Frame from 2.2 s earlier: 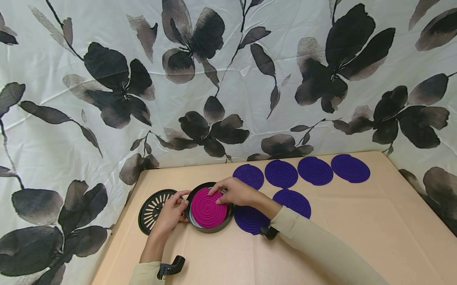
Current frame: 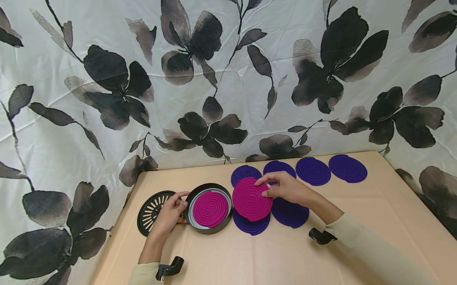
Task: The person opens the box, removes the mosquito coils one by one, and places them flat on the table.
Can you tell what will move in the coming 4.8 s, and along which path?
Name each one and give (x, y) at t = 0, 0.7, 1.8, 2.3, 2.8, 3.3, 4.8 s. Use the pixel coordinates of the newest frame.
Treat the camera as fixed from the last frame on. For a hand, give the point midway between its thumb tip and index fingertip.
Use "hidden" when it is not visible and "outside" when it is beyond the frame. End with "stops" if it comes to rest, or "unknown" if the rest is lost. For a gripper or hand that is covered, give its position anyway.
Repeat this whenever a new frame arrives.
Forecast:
pink mosquito coil: (252, 199) (273, 194) (306, 195) (318, 198) (327, 200) (330, 200) (331, 204)
right hand: (258, 191) (279, 185) (313, 185) (326, 187) (334, 188) (335, 189) (325, 183)

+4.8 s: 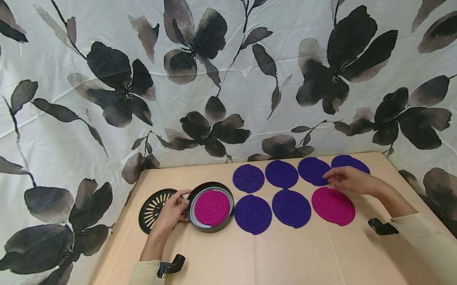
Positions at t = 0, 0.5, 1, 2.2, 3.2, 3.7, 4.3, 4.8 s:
right hand: (328, 184) (306, 180) (285, 179) (242, 189) (215, 201) (210, 203) (210, 203) (210, 195)

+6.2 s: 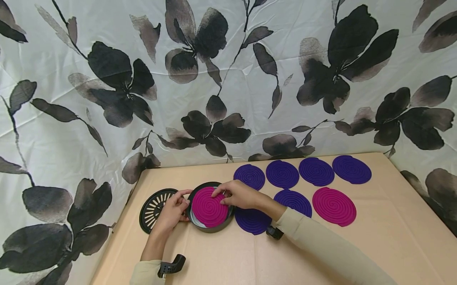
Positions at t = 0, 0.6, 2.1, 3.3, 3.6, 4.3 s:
pink mosquito coil: (210, 207) (213, 206) (251, 197) (297, 188) (307, 189) (332, 188)
right hand: (215, 202) (216, 201) (256, 187) (303, 178) (315, 178) (341, 176)

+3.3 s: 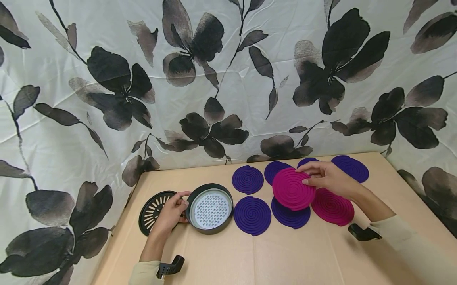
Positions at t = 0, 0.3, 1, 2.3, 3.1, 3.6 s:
pink mosquito coil: (294, 188) (304, 189) (330, 188) (360, 195) (369, 195) (368, 189)
right hand: (301, 177) (313, 178) (338, 176) (365, 182) (371, 182) (369, 178)

